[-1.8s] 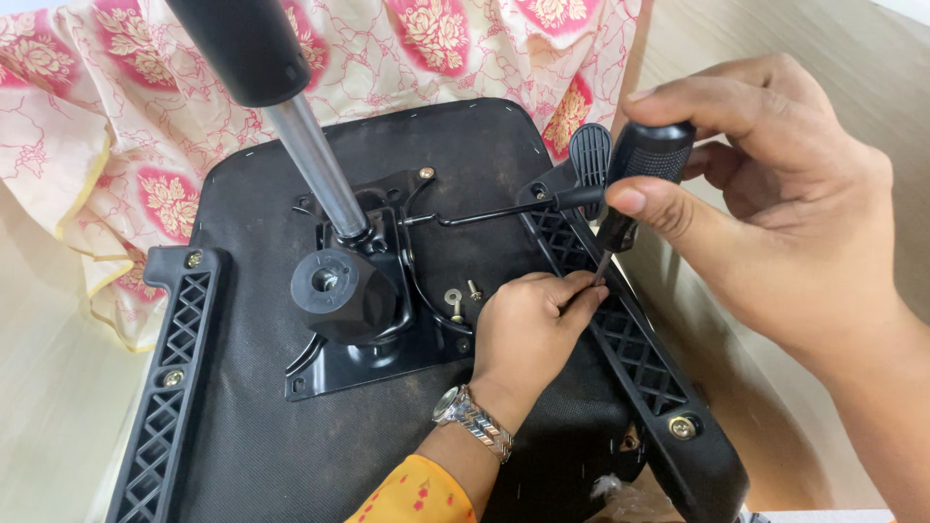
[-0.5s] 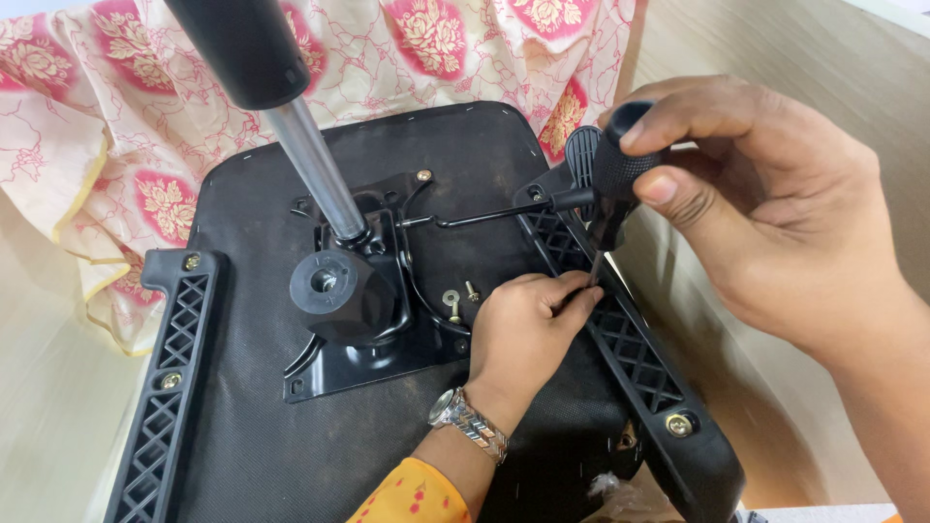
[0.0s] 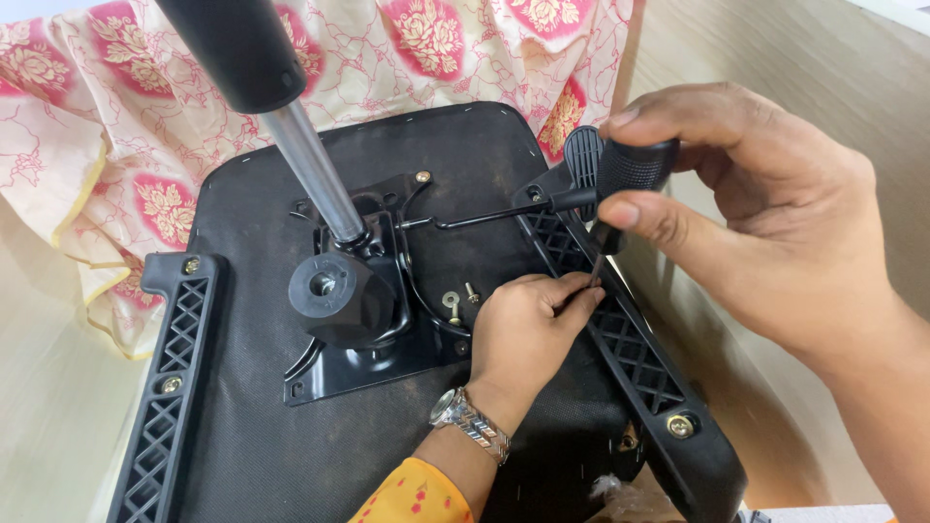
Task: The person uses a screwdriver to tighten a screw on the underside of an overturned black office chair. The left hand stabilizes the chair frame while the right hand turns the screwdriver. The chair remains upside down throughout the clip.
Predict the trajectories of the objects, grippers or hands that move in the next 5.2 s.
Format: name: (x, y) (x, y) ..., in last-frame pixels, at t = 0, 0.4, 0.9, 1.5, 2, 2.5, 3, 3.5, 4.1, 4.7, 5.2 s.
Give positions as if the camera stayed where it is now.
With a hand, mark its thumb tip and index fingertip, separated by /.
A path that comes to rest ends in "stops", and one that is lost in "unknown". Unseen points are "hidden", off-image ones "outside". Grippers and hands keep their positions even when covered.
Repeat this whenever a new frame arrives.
right hand: (620, 212)/(629, 139) (637, 191)/(639, 121) (617, 210)/(626, 127) (637, 190)/(622, 117) (645, 178)/(650, 114) (619, 208)/(628, 122) (634, 196)/(617, 139) (625, 204)/(627, 136) (615, 223)/(602, 142) (644, 191)/(638, 125) (631, 196)/(630, 123)

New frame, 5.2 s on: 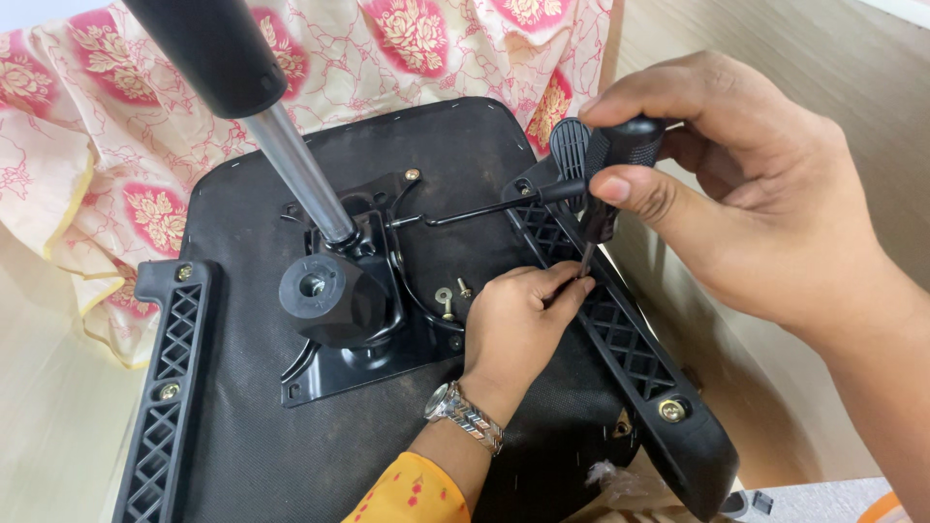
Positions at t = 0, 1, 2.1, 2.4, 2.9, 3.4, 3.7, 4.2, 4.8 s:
black-handled screwdriver: (609, 186) (606, 174) (603, 180) (615, 177) (619, 162) (599, 178) (609, 165) (595, 185) (613, 168)
right hand: (607, 185)/(603, 112) (623, 174)/(617, 85) (600, 200)/(595, 111) (612, 185)/(619, 115) (633, 151)/(642, 72) (624, 183)/(619, 104) (614, 168)/(615, 73) (609, 189)/(599, 122) (604, 168)/(618, 91)

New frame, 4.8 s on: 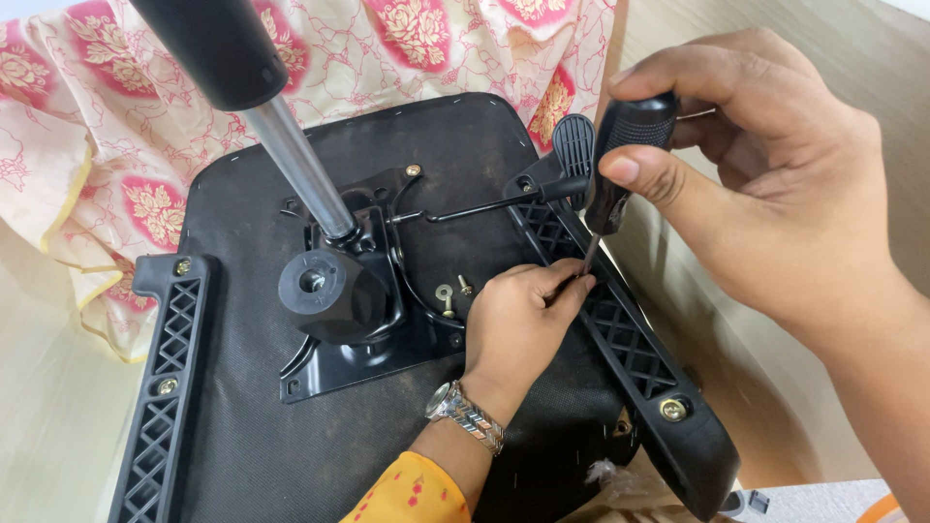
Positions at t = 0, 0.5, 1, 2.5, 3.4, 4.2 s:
right hand: (610, 168)/(625, 90) (612, 171)/(629, 98) (627, 167)/(645, 113) (632, 182)/(639, 127) (638, 157)/(634, 54) (639, 157)/(633, 79)

